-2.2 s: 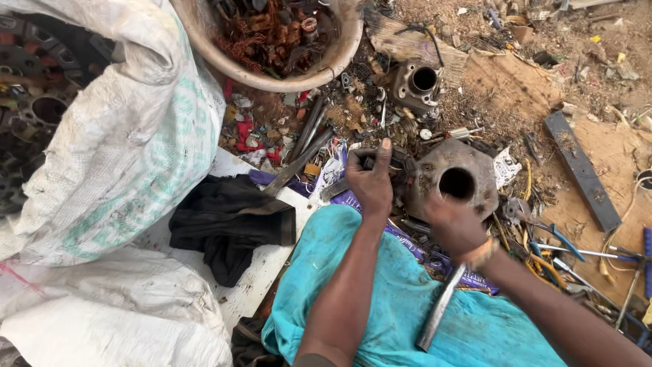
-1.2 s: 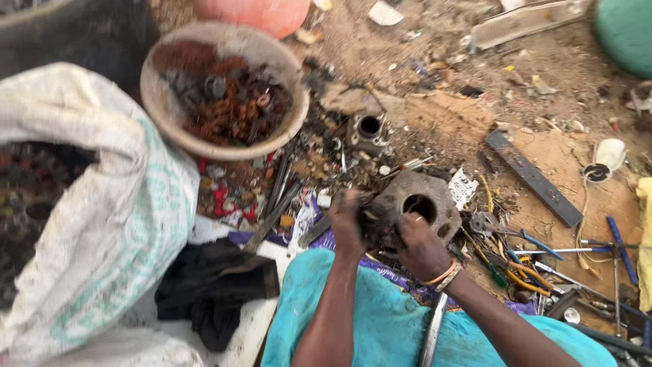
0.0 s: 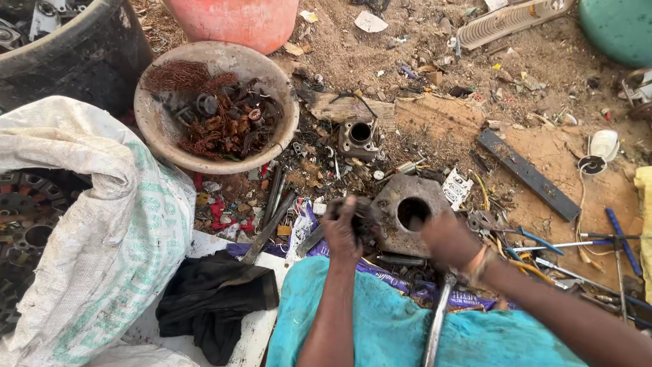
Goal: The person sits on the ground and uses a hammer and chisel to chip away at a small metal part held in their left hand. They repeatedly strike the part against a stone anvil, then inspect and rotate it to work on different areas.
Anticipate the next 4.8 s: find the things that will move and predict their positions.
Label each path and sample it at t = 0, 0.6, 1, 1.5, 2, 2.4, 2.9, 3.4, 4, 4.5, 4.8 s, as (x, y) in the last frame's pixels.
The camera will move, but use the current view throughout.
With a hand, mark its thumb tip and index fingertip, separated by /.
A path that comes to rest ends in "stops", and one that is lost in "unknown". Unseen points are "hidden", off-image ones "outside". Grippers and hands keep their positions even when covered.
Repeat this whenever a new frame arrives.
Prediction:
small dark metal stator with wire coils: (354, 218) (327, 216) (346, 218) (341, 217) (352, 216) (334, 213) (349, 214) (341, 212) (340, 212) (358, 210) (352, 208)
left hand: (350, 201)/(348, 203) (331, 196)/(323, 201) (357, 203)/(353, 206) (349, 201)/(343, 203) (364, 205)/(355, 205) (336, 198)/(330, 199) (344, 198)/(343, 202) (350, 195)/(343, 200) (345, 198)/(339, 200) (361, 196)/(354, 198) (357, 194)/(351, 199)
right hand: (440, 242)/(434, 242) (435, 267)/(431, 267) (447, 223)/(425, 195) (399, 247)/(383, 234) (431, 223)/(428, 209) (459, 210)/(445, 196) (412, 229)/(398, 217) (415, 263)/(399, 256) (459, 179)/(447, 164) (414, 218)/(400, 202) (422, 245)/(397, 234)

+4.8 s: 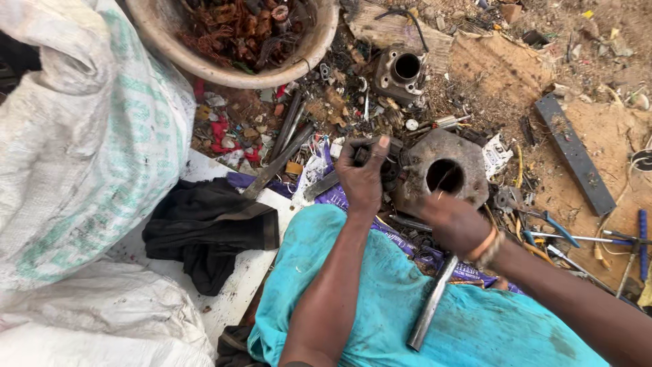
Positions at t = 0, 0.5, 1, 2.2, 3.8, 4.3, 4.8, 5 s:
small dark metal stator with wire coils: (373, 158) (366, 156) (363, 157) (370, 160) (364, 159) (362, 153) (346, 152) (365, 165)
left hand: (383, 143)/(375, 147) (382, 140)/(370, 144) (372, 141)/(364, 143) (372, 144)/(368, 146) (368, 144)/(361, 143) (362, 136)/(355, 133) (342, 132)/(345, 134) (359, 138)/(348, 136)
right hand: (437, 211)/(414, 195) (478, 187)/(463, 172) (522, 149)/(518, 135) (447, 203)/(441, 192) (435, 243)/(423, 238) (462, 201)/(479, 167) (624, 307)/(552, 226) (436, 302)/(416, 224)

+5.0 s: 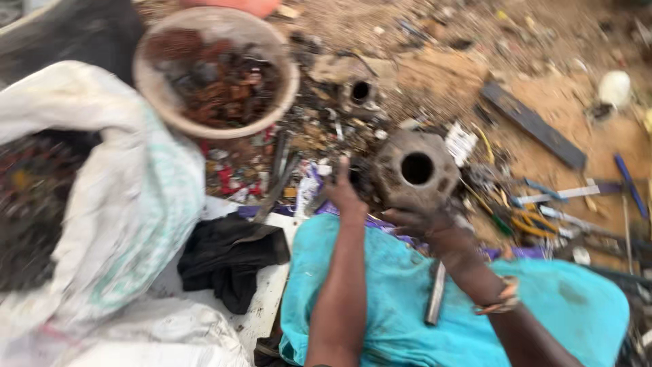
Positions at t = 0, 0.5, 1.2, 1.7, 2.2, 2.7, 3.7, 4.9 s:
small dark metal stator with wire coils: (354, 177) (362, 180) (354, 180) (346, 184) (329, 178) (334, 179) stops
black cloth: (230, 257) (236, 260) (244, 290) (219, 269) stops
left hand: (342, 155)/(334, 157) (354, 153)/(352, 160) (347, 153)/(342, 154) (343, 157)/(335, 154) (327, 152)/(333, 150) (328, 157)/(329, 158) (330, 159)/(323, 163) (335, 156)/(330, 158)
right hand: (419, 253)/(392, 200) (261, 293)/(221, 279) (233, 288)/(249, 273) (340, 291)/(337, 247) (580, 203)/outside (599, 159)/outside (548, 153)/outside (556, 118)/outside

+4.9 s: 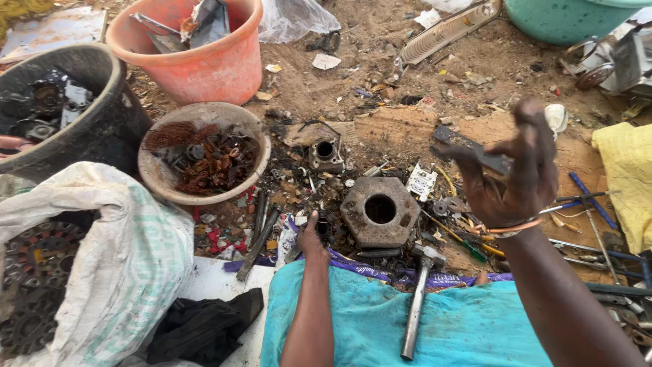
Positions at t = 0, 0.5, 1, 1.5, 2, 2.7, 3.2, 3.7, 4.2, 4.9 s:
small dark metal stator with wire coils: (321, 228) (320, 228) (325, 226) (325, 226) (325, 224) (330, 226) (339, 225) (344, 216) (339, 211) (331, 212)
left hand: (315, 207)/(312, 210) (316, 208)/(314, 209) (319, 207)/(315, 212) (319, 206)/(316, 210) (322, 205)/(316, 208) (327, 205)/(322, 207) (335, 203)/(335, 204) (340, 198)/(341, 202) (339, 197)/(339, 202) (331, 199)/(323, 202)
right hand: (448, 154)/(533, 116) (394, 205)/(408, 167) (386, 249)/(379, 209) (403, 256)/(482, 209) (417, 219)/(474, 189) (390, 234)/(418, 190) (375, 224)/(365, 197) (383, 229)/(374, 219) (403, 229)/(385, 221) (408, 196)/(392, 180)

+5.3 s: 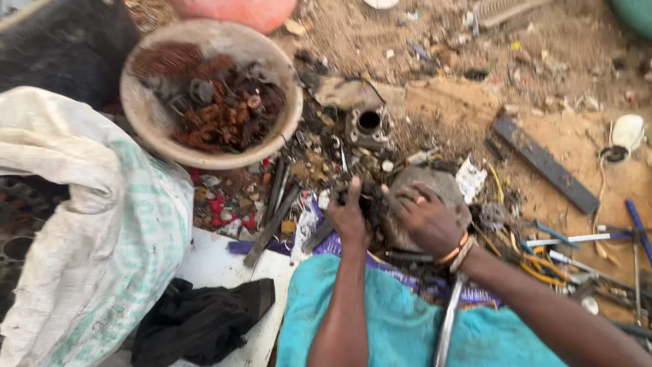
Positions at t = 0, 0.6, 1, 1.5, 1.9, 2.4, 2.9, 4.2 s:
left hand: (356, 180)/(356, 184) (352, 185)/(348, 188) (356, 185)/(353, 188) (362, 184)/(359, 187) (355, 185)/(352, 186) (361, 184)/(357, 185) (345, 184)/(342, 189) (356, 182)/(353, 186)
right hand: (410, 212)/(394, 181) (418, 213)/(397, 202) (446, 210)/(427, 197) (453, 184)/(439, 164) (426, 227)/(401, 213) (441, 213)/(436, 206) (463, 214)/(430, 206) (423, 221)/(404, 212)

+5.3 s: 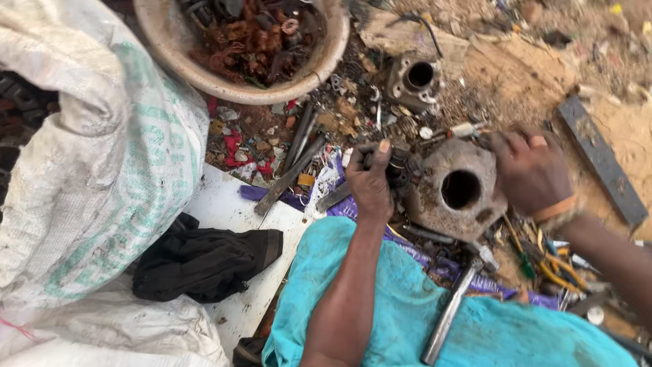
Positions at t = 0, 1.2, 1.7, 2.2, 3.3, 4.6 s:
small dark metal stator with wire coils: (384, 165) (382, 163) (385, 159) (389, 157) (367, 159) (368, 163)
left hand: (383, 147)/(380, 149) (389, 148)/(382, 149) (386, 140)/(380, 146) (392, 144)/(384, 145) (362, 142)/(361, 146) (367, 144)/(359, 145)
right hand: (499, 155)/(491, 134) (485, 238)/(462, 220) (453, 187)/(431, 156) (450, 189)/(434, 169) (473, 265)/(449, 241) (531, 178)/(522, 156)

